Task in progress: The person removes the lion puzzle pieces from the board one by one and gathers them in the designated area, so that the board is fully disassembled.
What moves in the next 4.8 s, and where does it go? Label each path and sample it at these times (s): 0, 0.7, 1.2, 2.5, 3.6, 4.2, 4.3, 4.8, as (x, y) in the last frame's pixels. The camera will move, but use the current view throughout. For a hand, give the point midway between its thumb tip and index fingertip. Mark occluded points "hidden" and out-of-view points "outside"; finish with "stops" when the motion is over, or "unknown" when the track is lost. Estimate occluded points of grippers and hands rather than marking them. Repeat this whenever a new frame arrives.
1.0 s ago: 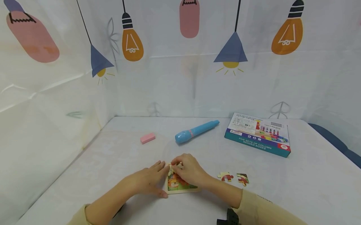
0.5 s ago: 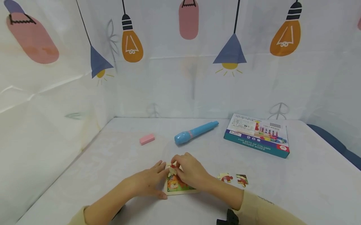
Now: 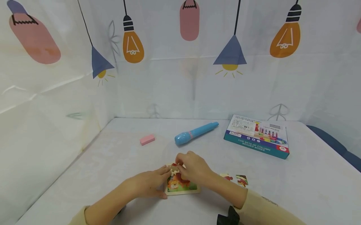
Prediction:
cream puzzle piece with red patch: (175, 169) (181, 166) (190, 166) (205, 176) (209, 177) stops
right hand: (177, 169) (182, 166) (191, 165) (207, 174) (210, 175) stops

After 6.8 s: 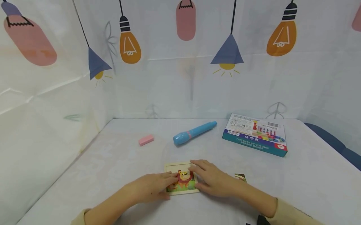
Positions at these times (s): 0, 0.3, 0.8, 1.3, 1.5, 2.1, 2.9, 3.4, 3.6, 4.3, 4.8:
lion face and mane edge puzzle piece: (188, 176) (188, 176) (188, 176) (188, 176) (187, 177) (187, 176) (188, 176) (188, 176) (189, 176) (192, 172) (196, 168)
right hand: (192, 180) (191, 181) (191, 181) (191, 183) (191, 183) (190, 183) (189, 181) (190, 181) (191, 179) (196, 172) (198, 169)

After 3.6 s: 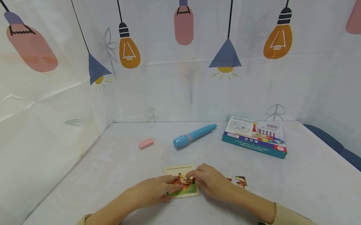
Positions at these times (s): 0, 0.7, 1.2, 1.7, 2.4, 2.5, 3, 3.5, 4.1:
lion face and mane edge puzzle piece: (189, 179) (192, 174) (196, 171) (199, 169) (213, 173) (216, 177) (227, 185) (241, 195) (246, 196)
right hand: (191, 182) (196, 174) (198, 171) (202, 169) (216, 173) (218, 176) (230, 184) (243, 193) (247, 195)

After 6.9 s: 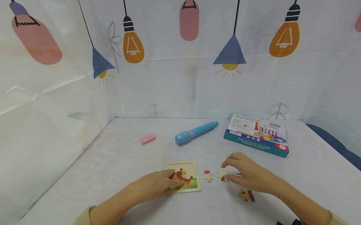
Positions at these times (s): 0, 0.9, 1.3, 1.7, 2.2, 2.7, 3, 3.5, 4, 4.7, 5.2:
lion face and ear center puzzle piece: (182, 174) (182, 174) (182, 174) (182, 174) (182, 175) (182, 175) (181, 175) (180, 175) (181, 175) (187, 173) (197, 170)
right hand: (225, 177) (193, 175) (187, 178) (184, 181) (184, 180) (183, 179) (182, 179) (180, 175) (180, 175) (186, 170) (196, 168)

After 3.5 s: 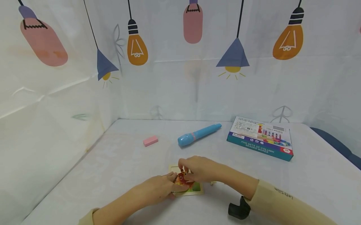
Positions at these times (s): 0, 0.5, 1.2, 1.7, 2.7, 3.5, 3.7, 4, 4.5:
lion face and ear center puzzle piece: (183, 178) (184, 177) (190, 175) (200, 172) (219, 175) (228, 186) (228, 189) (228, 190) (230, 192)
right hand: (183, 177) (183, 177) (189, 172) (199, 170) (220, 170) (230, 181) (228, 185) (229, 187) (232, 189)

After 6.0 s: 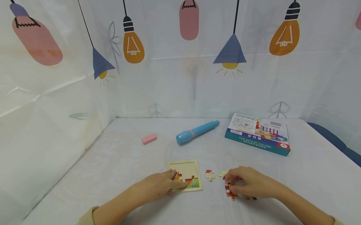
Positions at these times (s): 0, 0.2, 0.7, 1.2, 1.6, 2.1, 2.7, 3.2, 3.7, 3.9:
left hand: (182, 194) (182, 194) (181, 194) (178, 189) (174, 185) stops
right hand: (229, 189) (229, 188) (228, 186) (220, 181) (207, 180) (187, 183) (174, 185) (174, 180) stops

